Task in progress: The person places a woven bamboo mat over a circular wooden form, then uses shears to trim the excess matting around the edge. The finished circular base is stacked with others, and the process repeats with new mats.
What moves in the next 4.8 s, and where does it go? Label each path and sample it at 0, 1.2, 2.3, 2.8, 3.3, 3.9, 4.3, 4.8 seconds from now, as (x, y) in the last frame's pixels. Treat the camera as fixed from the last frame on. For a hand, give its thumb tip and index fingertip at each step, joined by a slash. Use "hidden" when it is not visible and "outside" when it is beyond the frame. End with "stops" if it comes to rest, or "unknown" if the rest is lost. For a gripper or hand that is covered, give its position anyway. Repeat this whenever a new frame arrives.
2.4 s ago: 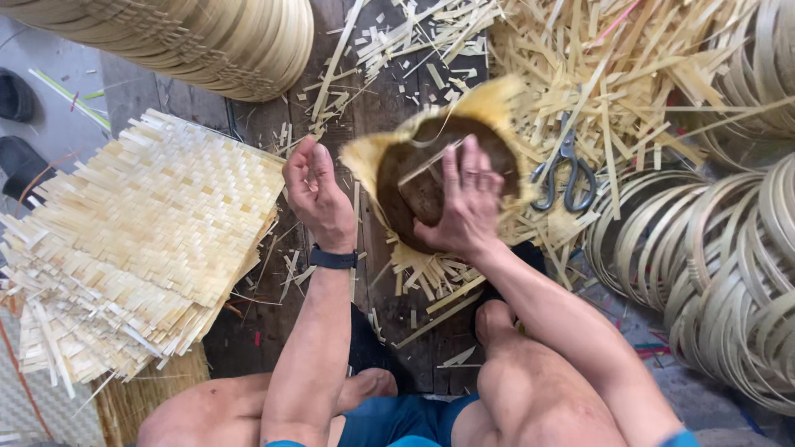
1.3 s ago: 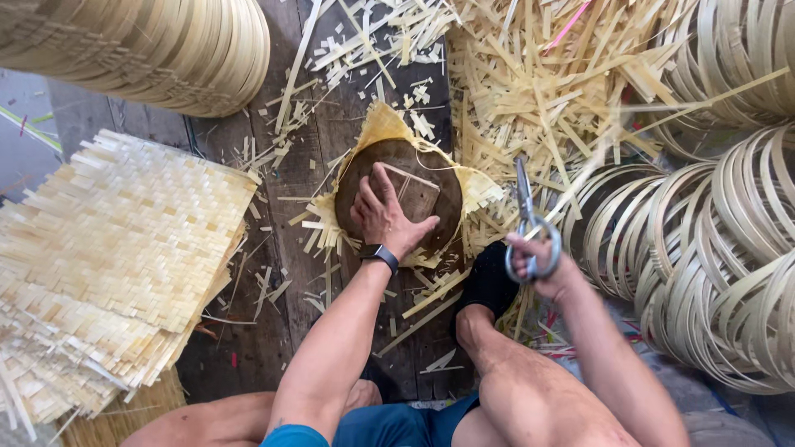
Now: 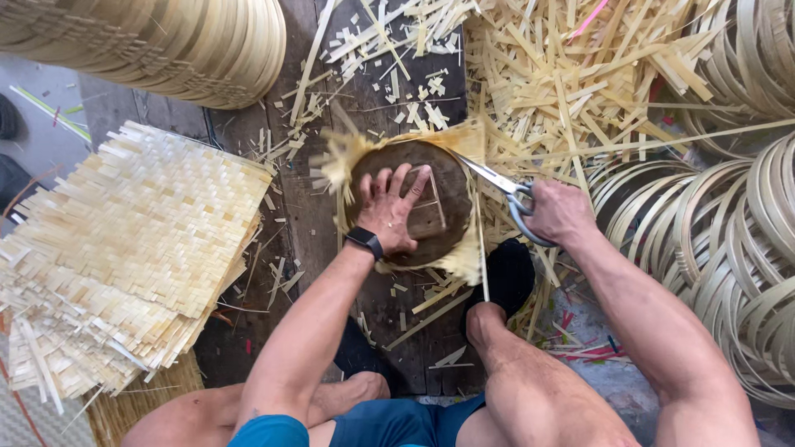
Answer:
metal shears: (509, 192) (476, 161) (503, 168) (503, 177) (486, 172) (471, 169) stops
round wooden form: (410, 202) (420, 201) (411, 212) (412, 216) (411, 217) (410, 217) (409, 222) (409, 224)
round woven bamboo tray: (410, 200) (419, 201) (411, 212) (412, 216) (411, 217) (410, 217) (409, 221) (409, 224)
left hand: (414, 252)/(425, 168) (434, 235)/(400, 161) (440, 232)/(382, 182) (430, 251)/(400, 179) (414, 267)/(423, 189) (444, 240)/(384, 180) (431, 263)/(404, 181) (414, 273)/(421, 188)
right hand: (515, 205)/(540, 205) (505, 187)/(524, 167) (536, 169)/(538, 170) (520, 177)/(527, 178) (502, 183)/(520, 171) (495, 196)/(508, 162) (499, 176)/(513, 165) (496, 173)/(511, 174)

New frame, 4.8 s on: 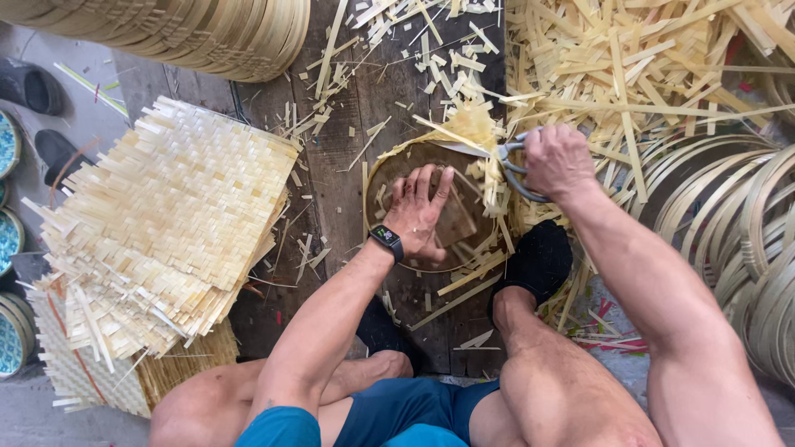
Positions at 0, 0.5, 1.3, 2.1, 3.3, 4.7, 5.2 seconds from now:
metal shears: (499, 153) (491, 151) (532, 162) (504, 161) (641, 243) (576, 136) (576, 136)
round wooden form: (432, 205) (427, 205) (429, 206) (432, 208) (418, 168) (443, 182) (443, 182)
round woven bamboo tray: (432, 205) (427, 205) (427, 206) (431, 208) (417, 166) (444, 177) (443, 179)
left hand: (438, 255)/(445, 168) (460, 228)/(417, 166) (452, 246)/(438, 172) (427, 264)/(458, 204) (449, 193)/(421, 130) (441, 109)/(434, 106) (396, 117)/(389, 118)
right hand: (531, 150)/(547, 151) (524, 156)/(539, 144) (536, 179)/(570, 149) (529, 170)/(547, 154) (637, 261)/(656, 254) (503, 163)/(507, 163) (507, 178)/(514, 173)

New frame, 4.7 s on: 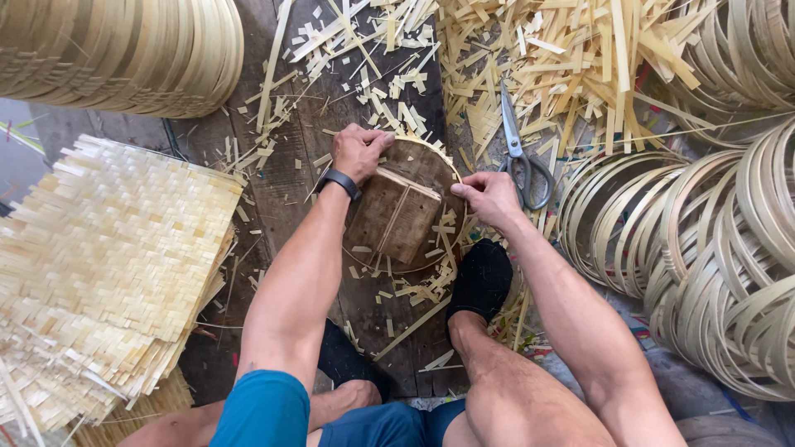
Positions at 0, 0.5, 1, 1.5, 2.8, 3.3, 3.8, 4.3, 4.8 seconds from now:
round wooden form: (399, 207) (398, 209) (402, 211) (401, 192) (413, 181) (479, 206) (424, 193) (414, 199) (414, 199)
round woven bamboo tray: (399, 205) (398, 207) (403, 210) (402, 190) (389, 167) (321, 181) (328, 197) (391, 189) (391, 182)
left hand: (389, 138)/(383, 134) (344, 148)/(338, 149) (340, 196)/(335, 195) (383, 259)/(383, 259) (369, 237)/(350, 195) (235, 198)/(269, 217) (218, 183)/(247, 173) (320, 155)/(314, 145) (432, 257)/(438, 234)
right hand: (454, 189)/(459, 188) (459, 204)/(466, 197) (465, 222)/(466, 220) (463, 219)/(468, 218) (402, 238)/(470, 143) (528, 237)/(501, 188) (478, 216)/(445, 206) (471, 243)/(469, 242) (466, 244)/(470, 246)

